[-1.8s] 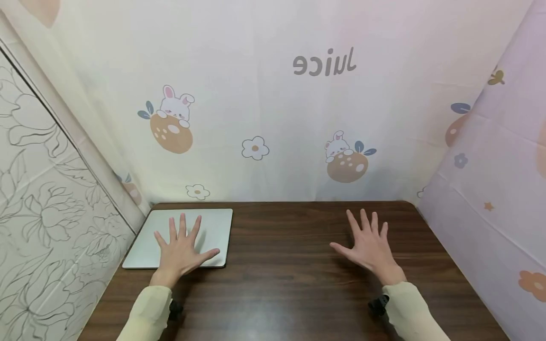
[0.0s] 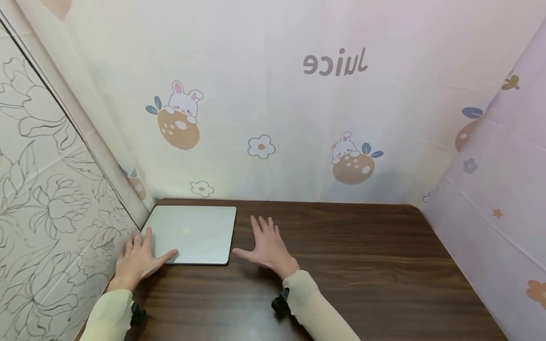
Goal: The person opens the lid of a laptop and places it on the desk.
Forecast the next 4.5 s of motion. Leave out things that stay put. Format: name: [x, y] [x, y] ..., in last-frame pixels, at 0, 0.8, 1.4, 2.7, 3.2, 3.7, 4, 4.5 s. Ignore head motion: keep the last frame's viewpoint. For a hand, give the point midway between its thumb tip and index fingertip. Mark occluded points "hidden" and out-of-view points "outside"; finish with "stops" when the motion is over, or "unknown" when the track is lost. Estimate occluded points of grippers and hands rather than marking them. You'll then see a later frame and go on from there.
silver laptop: [187, 234] [186, 234] [185, 234] [193, 234] [204, 234] stops
left hand: [166, 240] [160, 249] [156, 253] [163, 254] [171, 254] [171, 246] stops
right hand: [251, 233] [232, 248] [229, 249] unknown

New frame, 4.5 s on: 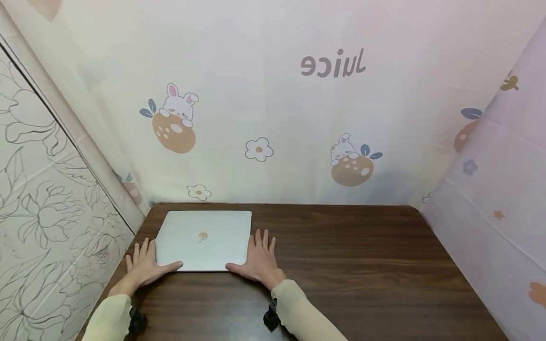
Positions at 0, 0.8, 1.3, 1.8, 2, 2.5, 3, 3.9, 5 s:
silver laptop: [204, 240] [216, 241] [224, 241] [239, 242] [244, 242] [252, 243] [261, 244] [273, 247] [283, 247]
left hand: [172, 252] [187, 254] [196, 254] [209, 255] [214, 256] [223, 259] [231, 260] [244, 261] [253, 264]
right hand: [247, 249] [261, 251] [270, 252] [284, 253] [289, 253] [299, 255] unknown

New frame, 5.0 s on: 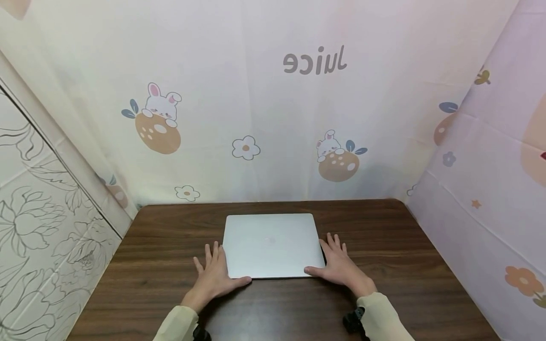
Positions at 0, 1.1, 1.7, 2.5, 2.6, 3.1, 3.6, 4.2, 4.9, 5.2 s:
right hand: [322, 255] [324, 252] [305, 259] [291, 270] [291, 270] [292, 271] [292, 271] [292, 268] [292, 263] [293, 261]

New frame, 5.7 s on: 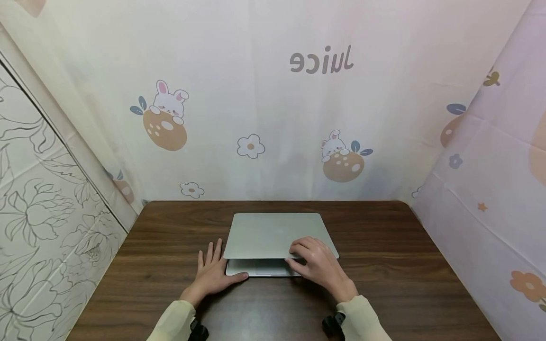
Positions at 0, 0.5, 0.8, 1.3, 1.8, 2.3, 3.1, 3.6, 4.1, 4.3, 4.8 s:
right hand: [297, 258] [296, 256] [296, 255] [296, 252] [297, 252] [297, 257] [297, 246] [297, 241] [297, 240] [297, 239] [296, 234]

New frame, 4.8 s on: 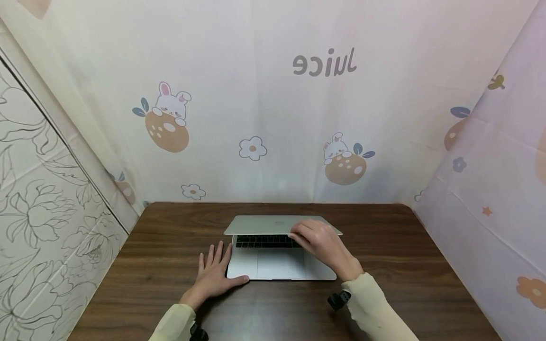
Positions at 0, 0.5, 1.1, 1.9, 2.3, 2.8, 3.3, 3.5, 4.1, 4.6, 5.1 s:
right hand: [297, 237] [297, 231] [297, 224] [298, 218] [298, 213] [298, 213] [298, 210] [299, 209] [298, 205] [298, 202] [298, 199]

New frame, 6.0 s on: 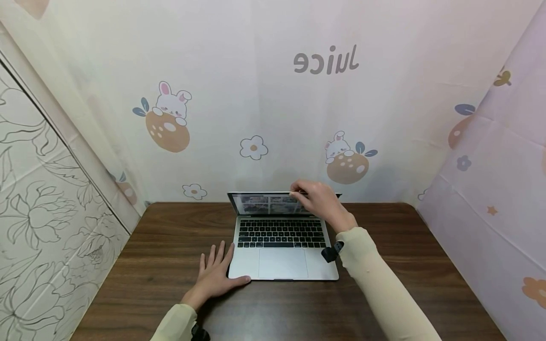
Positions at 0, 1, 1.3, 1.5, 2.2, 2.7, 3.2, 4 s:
right hand: [299, 195] [298, 189] [298, 187] [298, 186] [298, 181] [297, 179] stops

